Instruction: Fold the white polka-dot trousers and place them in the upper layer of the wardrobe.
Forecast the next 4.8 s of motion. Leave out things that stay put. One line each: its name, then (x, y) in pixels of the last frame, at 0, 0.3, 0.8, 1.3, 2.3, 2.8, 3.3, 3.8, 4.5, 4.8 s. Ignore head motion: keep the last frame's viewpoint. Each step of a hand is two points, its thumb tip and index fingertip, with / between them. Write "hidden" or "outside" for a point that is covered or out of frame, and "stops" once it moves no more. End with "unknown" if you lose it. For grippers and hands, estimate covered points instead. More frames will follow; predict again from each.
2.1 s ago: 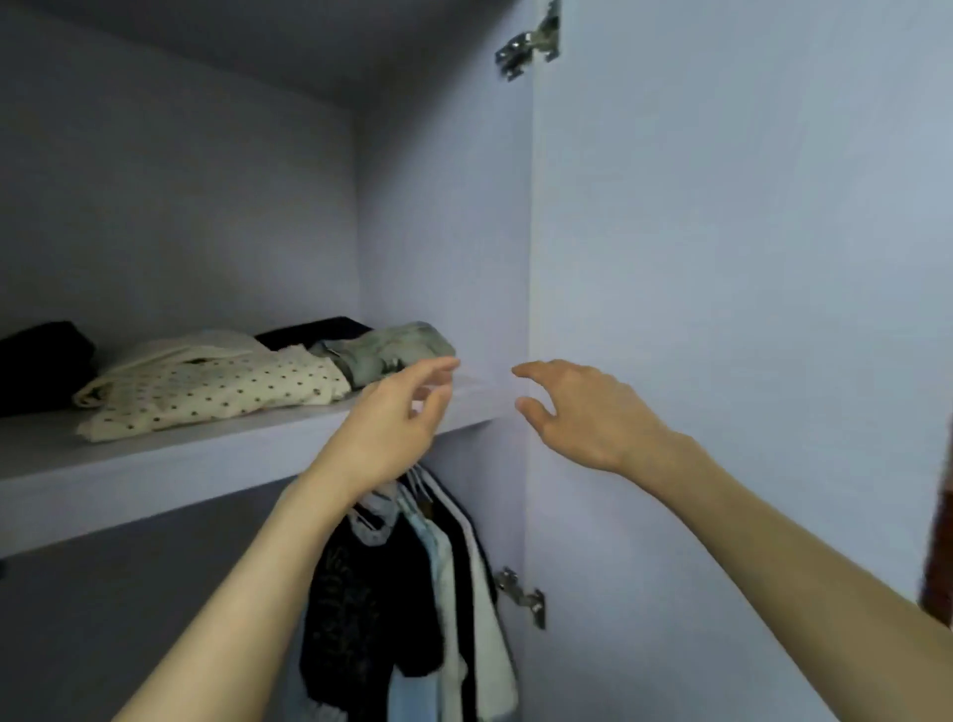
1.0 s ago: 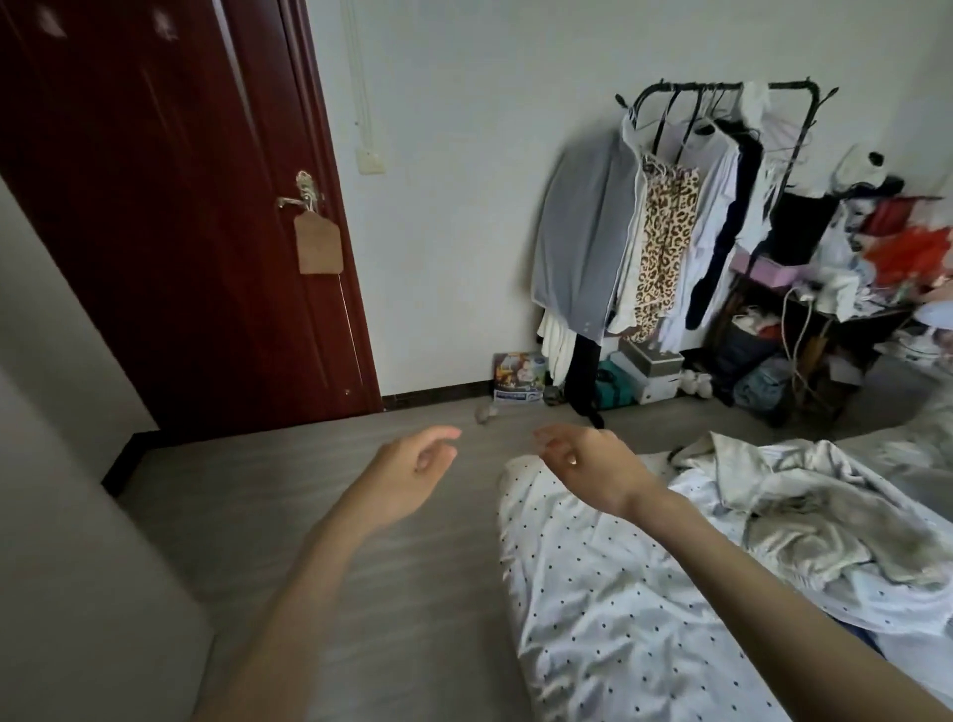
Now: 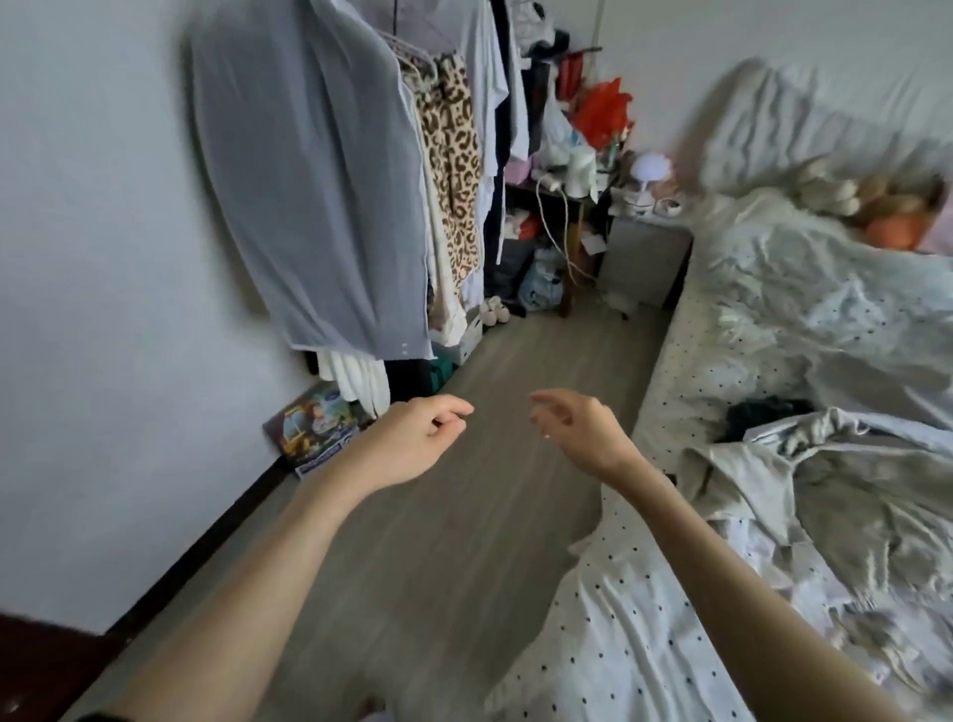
white polka-dot trousers: (812, 427) (812, 427) (812, 427) (812, 427) (915, 457) outside outside outside outside outside
left hand: (461, 420)/(476, 409) (495, 347)/(513, 349) (658, 299)/(669, 308) (796, 314)/(808, 326) (932, 403)/outside outside outside outside outside outside
right hand: (533, 410)/(526, 397) (564, 363)/(563, 355) (721, 337)/(725, 337) (862, 369)/(866, 377) (874, 390)/(875, 381) (939, 450)/(949, 480) (937, 399)/outside outside/(948, 479) outside outside

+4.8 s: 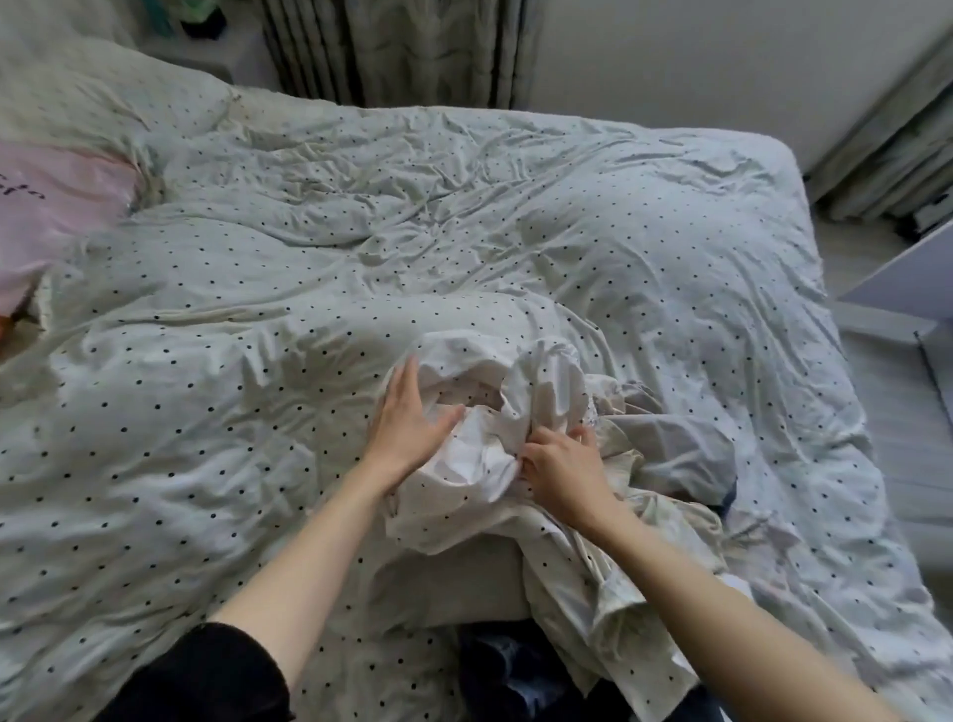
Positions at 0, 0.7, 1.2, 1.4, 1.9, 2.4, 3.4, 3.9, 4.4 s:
white polka-dot trousers: (484, 439) (501, 490) (519, 527) (532, 541) (541, 503) (623, 422) hidden hidden hidden
left hand: (462, 403)/(414, 348) (405, 521)/(413, 537) (520, 431)/(514, 375) (517, 486)/(513, 467) (555, 426)/(515, 409) (698, 248)/(673, 247) unknown
right hand: (524, 460)/(515, 460) (598, 441)/(645, 448) (638, 595)/(644, 585) (652, 532)/(650, 560) (698, 478)/(677, 490) (918, 351)/(926, 320) unknown

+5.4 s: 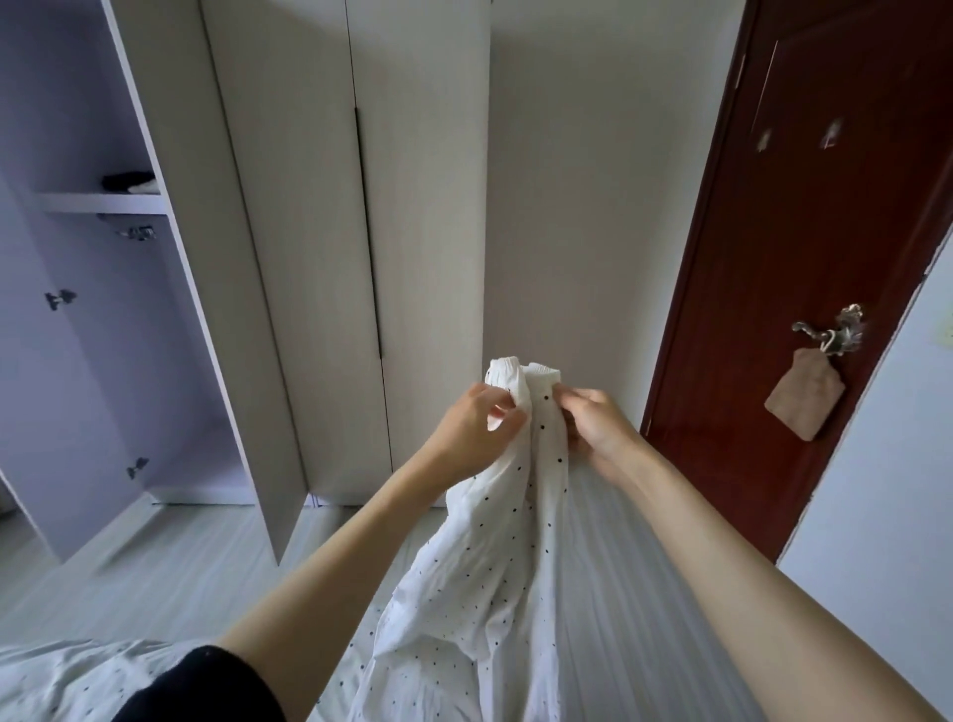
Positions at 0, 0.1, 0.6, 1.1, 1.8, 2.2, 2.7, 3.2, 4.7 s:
white polka-dot trousers: (484, 566) (487, 567) (536, 572) (638, 447) (514, 387) (492, 342) (434, 294) (79, 601) outside
left hand: (523, 408)/(518, 422) (519, 399)/(514, 411) (548, 447)/(587, 433) (621, 309)/(605, 322) (506, 219)/(495, 242) (473, 230)/(462, 236) (382, 154)/(380, 144) outside unknown
right hand: (547, 387)/(531, 407) (550, 379)/(538, 397) (589, 378)/(582, 394) (708, 255)/(678, 259) (593, 197)/(582, 215) (543, 215)/(542, 235) (470, 140)/(455, 155) (72, 521)/(75, 491) outside

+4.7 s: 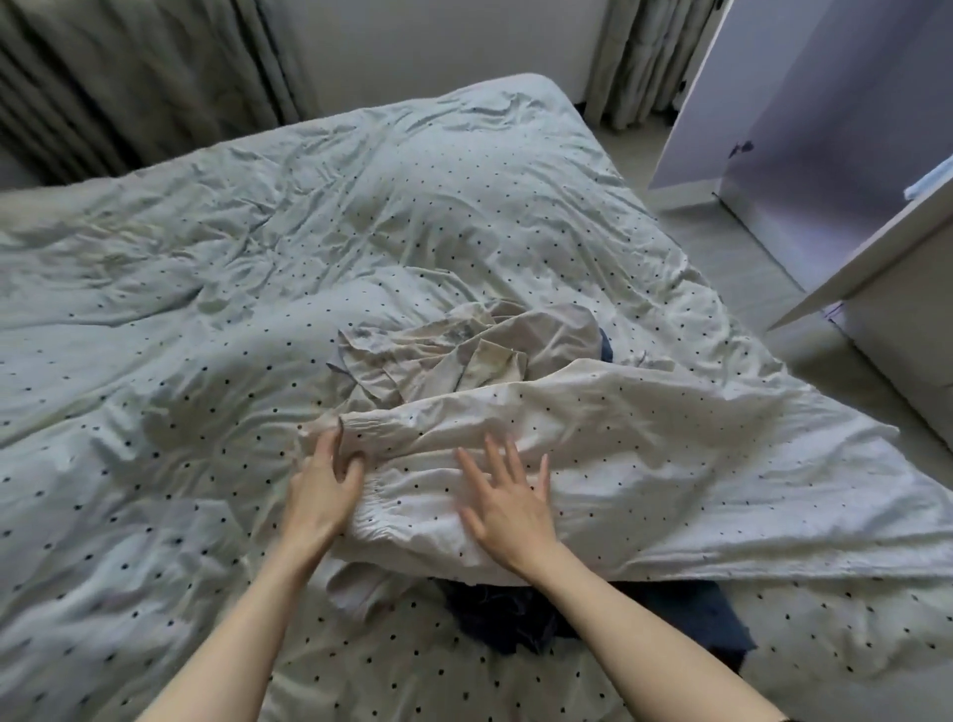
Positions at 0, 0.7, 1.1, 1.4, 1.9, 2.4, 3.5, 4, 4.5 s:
white polka-dot trousers: (610, 469) (699, 478) (754, 477) (708, 480) (714, 474) (783, 463) (762, 446) (813, 489) (798, 485)
left hand: (360, 455)/(343, 422) (501, 436)/(500, 382) (639, 488)/(645, 455) (557, 485)/(522, 466) (583, 473)/(559, 444) (815, 458)/(783, 425) (709, 417)/(692, 377) (777, 462)/(741, 440) (760, 491)/(738, 472)
right hand: (460, 501)/(459, 444) (586, 465)/(583, 436) (690, 492)/(676, 475) (600, 506)/(599, 466) (648, 447)/(629, 433) (867, 438)/(821, 439) (749, 467)/(718, 445) (863, 481)/(845, 468) (830, 494)/(823, 466)

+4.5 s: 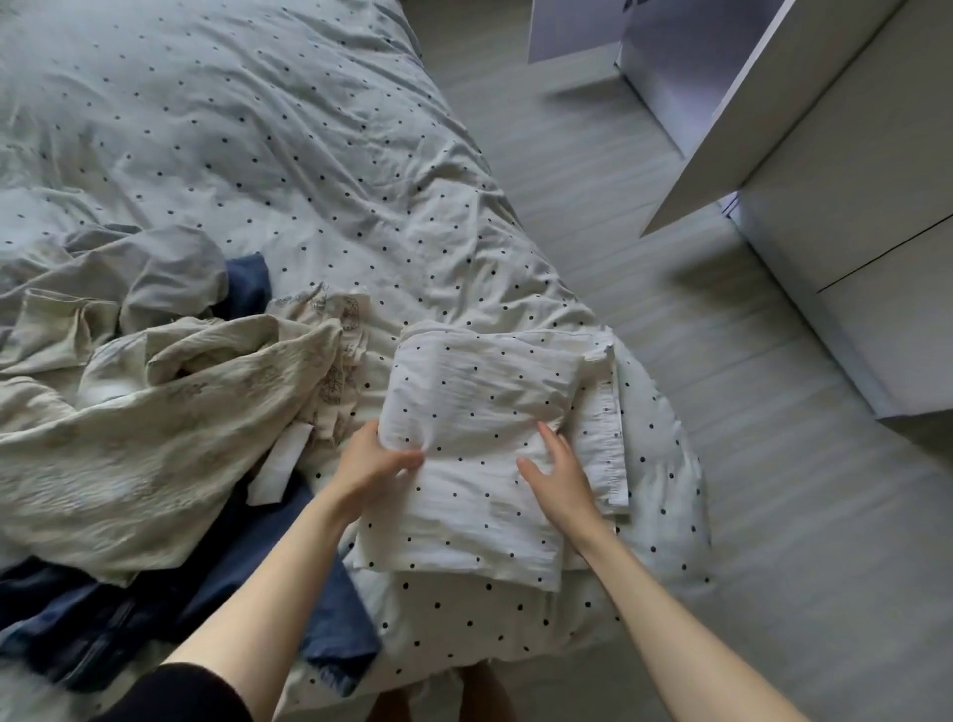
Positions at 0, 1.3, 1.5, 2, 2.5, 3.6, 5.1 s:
white polka-dot trousers: (484, 447) (494, 426) (476, 430) (460, 425) (484, 359) (535, 297) outside
left hand: (422, 460)/(411, 436) (463, 415)/(461, 379) (423, 410)/(411, 390) (382, 484)/(380, 486) (401, 290)/(413, 298) (467, 313)/(489, 297) outside
right hand: (519, 455)/(535, 416) (529, 457)/(521, 435) (514, 478)/(515, 442) (462, 567)/(481, 473) (541, 358)/(555, 376) (600, 329)/(564, 302) outside

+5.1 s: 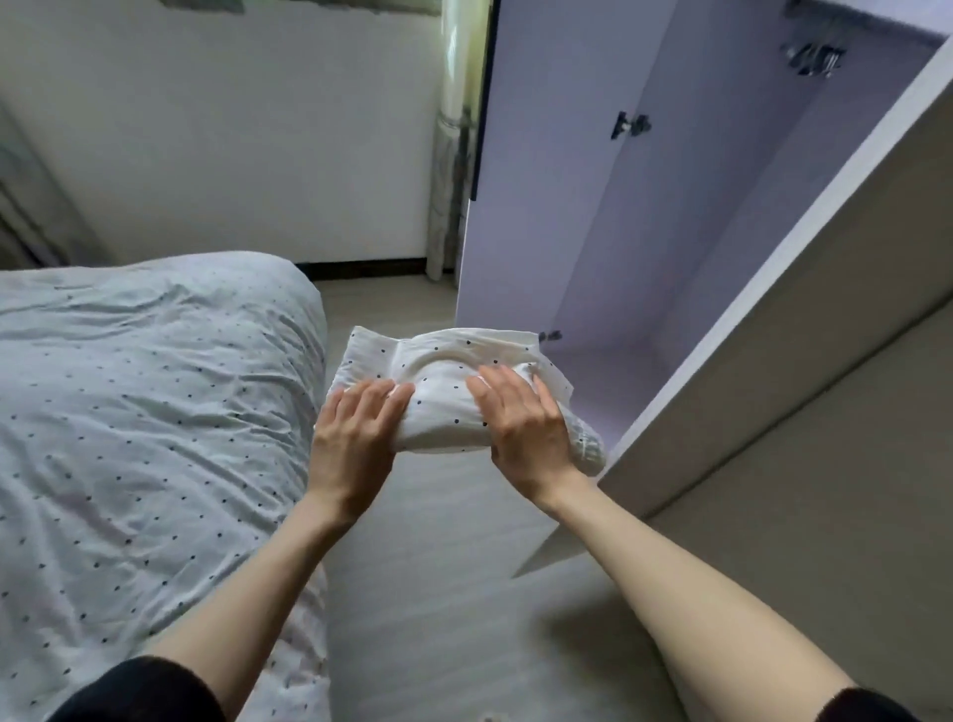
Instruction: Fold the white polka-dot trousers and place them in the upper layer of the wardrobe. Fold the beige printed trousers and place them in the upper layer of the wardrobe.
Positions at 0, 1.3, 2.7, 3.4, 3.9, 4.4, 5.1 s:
white polka-dot trousers: (447, 390) outside outside outside hidden hidden hidden
left hand: (380, 425)/(400, 391) outside outside outside (655, 212)/(674, 223) (563, 440)/(573, 477) unknown
right hand: (512, 420)/(479, 387) outside outside outside (635, 248)/(657, 261) (510, 490)/(541, 533) unknown

